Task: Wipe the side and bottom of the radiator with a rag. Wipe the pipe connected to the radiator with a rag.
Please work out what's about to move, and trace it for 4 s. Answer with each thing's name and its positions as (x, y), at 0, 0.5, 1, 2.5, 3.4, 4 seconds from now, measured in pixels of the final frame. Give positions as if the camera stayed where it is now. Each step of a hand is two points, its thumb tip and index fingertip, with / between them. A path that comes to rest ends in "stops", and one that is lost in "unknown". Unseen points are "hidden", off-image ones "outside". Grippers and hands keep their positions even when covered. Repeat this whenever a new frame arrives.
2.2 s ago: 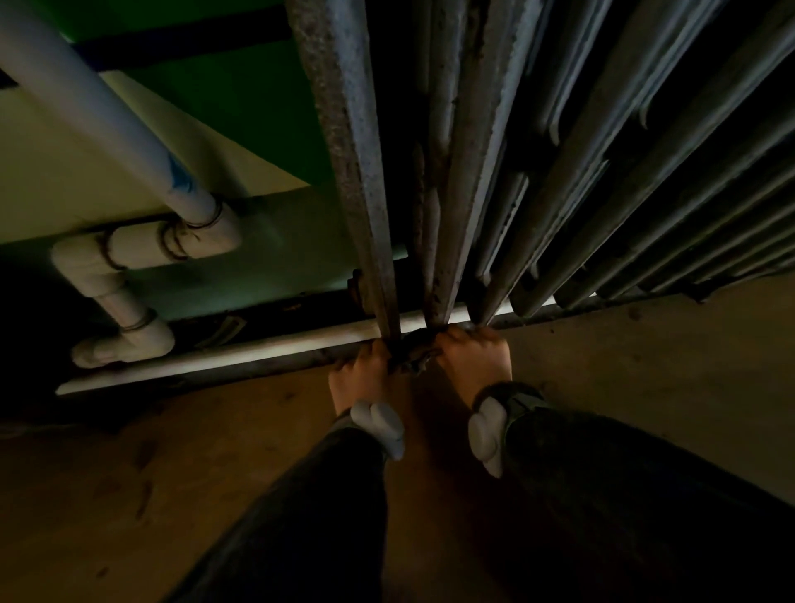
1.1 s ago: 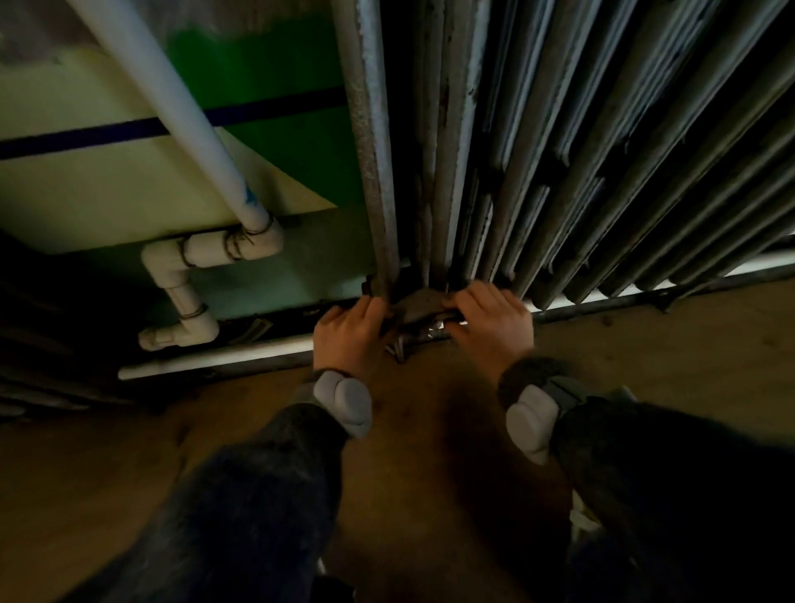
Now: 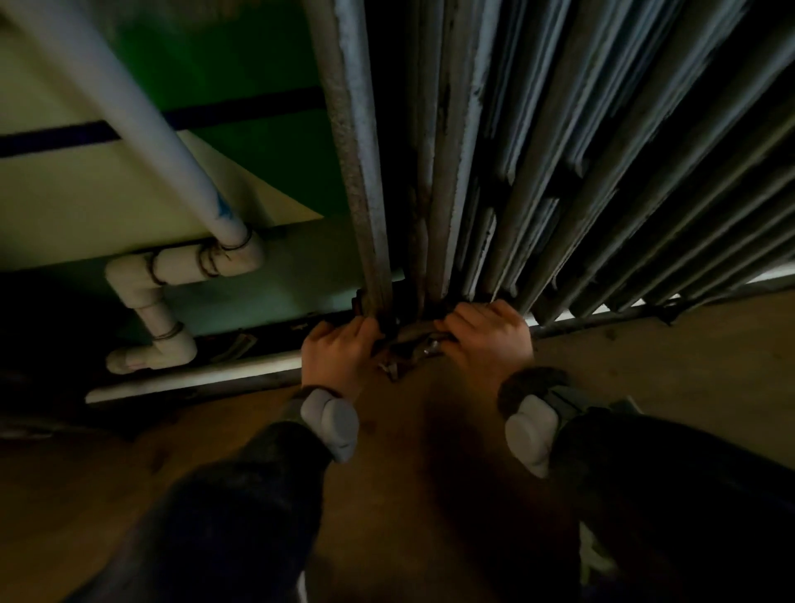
gray-brown rag: (409, 339) (412, 284) (245, 43) hidden hidden hidden
left hand: (386, 345)/(369, 349) (376, 279)/(353, 292) (168, 36)/outside unknown
right hand: (439, 344)/(447, 338) (446, 288)/(450, 265) (287, 96)/outside unknown

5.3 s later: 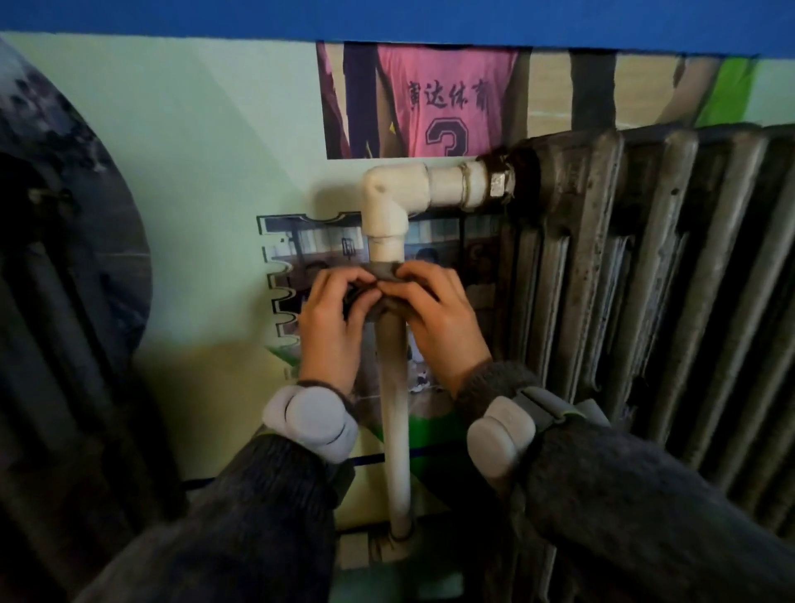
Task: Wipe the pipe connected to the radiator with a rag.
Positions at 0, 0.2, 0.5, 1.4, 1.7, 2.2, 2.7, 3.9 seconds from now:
gray-brown rag: (383, 286) (384, 333) (387, 276) (389, 385) (389, 306) (393, 408) (391, 396) (393, 413)
left hand: (365, 287)/(366, 277) (371, 331)/(372, 323) (368, 306)/(375, 272) (374, 390)/(379, 386) (373, 316)/(371, 305) (377, 407)/(377, 399) (373, 405)/(374, 396) (380, 412)/(381, 409)
right hand: (396, 297)/(388, 278) (396, 342)/(388, 327) (411, 293)/(395, 272) (415, 396)/(397, 379) (406, 311)/(393, 291) (414, 405)/(400, 393) (412, 403)/(396, 387) (416, 414)/(401, 402)

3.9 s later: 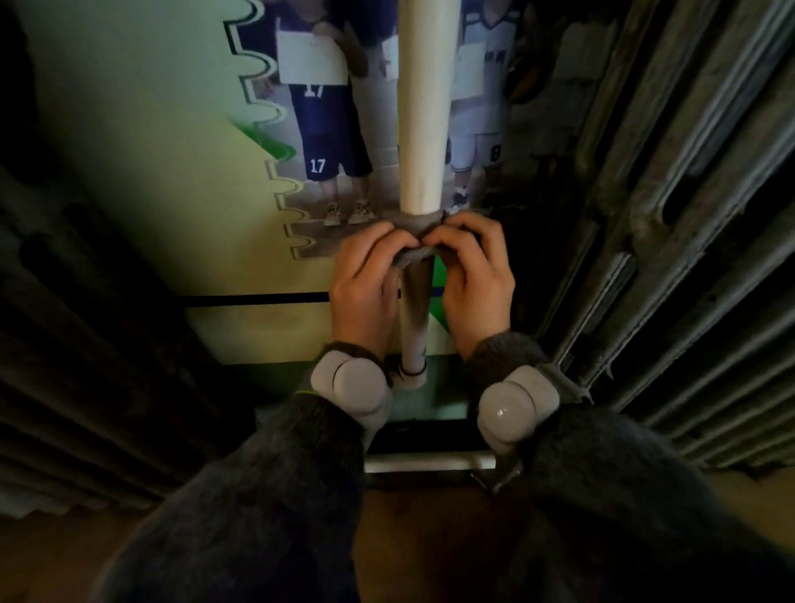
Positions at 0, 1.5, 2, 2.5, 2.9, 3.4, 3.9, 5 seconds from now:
gray-brown rag: (417, 241) (411, 265) (413, 318) (415, 352) (415, 364) (391, 369) (380, 364) (349, 374)
left hand: (400, 237)/(401, 236) (405, 271)/(405, 264) (395, 328)/(410, 322) (409, 358)/(413, 364) (422, 391)/(418, 378) (372, 385)/(389, 359) (368, 354)/(384, 339) (328, 384)/(337, 374)
right hand: (449, 245)/(430, 226) (448, 262)/(426, 257) (436, 319)/(429, 322) (433, 352)/(424, 357) (437, 367)/(424, 356) (391, 394)/(394, 370) (383, 381)/(378, 354) (369, 414)/(351, 398)

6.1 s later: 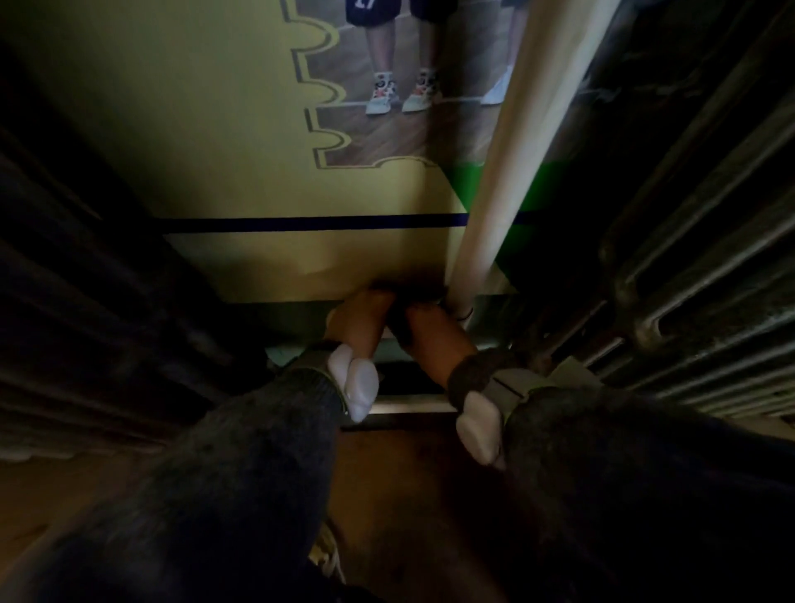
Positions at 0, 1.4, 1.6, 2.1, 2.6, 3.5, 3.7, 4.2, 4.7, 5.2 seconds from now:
gray-brown rag: (400, 311) (344, 347) (338, 304) (337, 306) (328, 300) (350, 292) (371, 295) (381, 296) (414, 343) (462, 334)
left hand: (383, 306)/(388, 293) (330, 355)/(336, 341) (319, 315)/(322, 300) (327, 307)/(321, 299) (313, 304)/(310, 299) (334, 290)/(334, 288) (348, 297)/(354, 292) (361, 297)/(363, 289) (398, 364)/(385, 359) (458, 345)/(465, 319)
right hand: (401, 323)/(394, 312) (354, 357)/(330, 339) (360, 338)/(354, 332) (357, 312)/(325, 290) (341, 309)/(325, 291) (366, 301)/(358, 295) (382, 309)/(370, 298) (391, 300)/(378, 290) (431, 365)/(438, 368) (466, 338)/(455, 321)

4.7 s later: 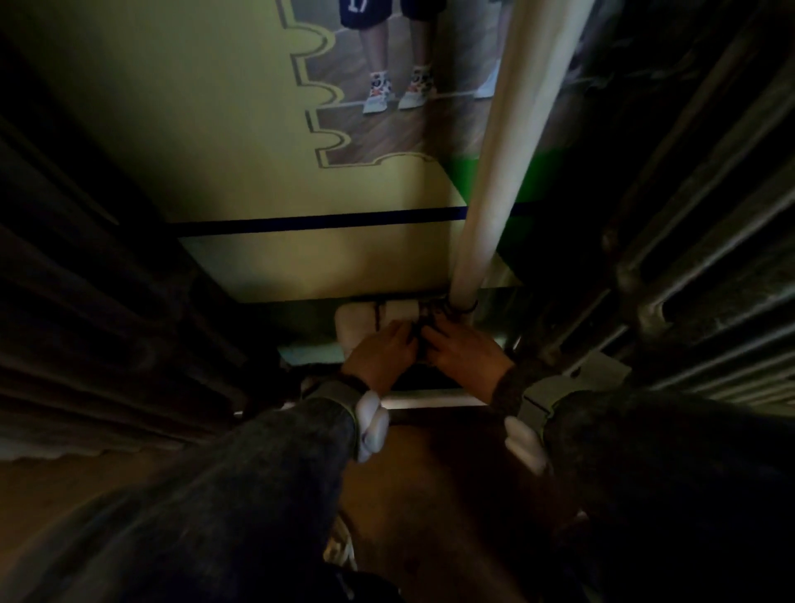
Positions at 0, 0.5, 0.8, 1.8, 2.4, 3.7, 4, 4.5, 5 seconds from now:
gray-brown rag: (420, 337) (467, 327) (412, 341) (478, 387) (614, 442) hidden hidden hidden hidden
left hand: (404, 357)/(392, 354) (463, 338)/(470, 312) (400, 352)/(406, 332) (521, 368)/(431, 328) (598, 401)/(588, 352) unknown
right hand: (437, 358)/(445, 361) (471, 331)/(461, 315) (423, 342)/(418, 336) (492, 399)/(484, 384) (632, 400)/(619, 345) unknown

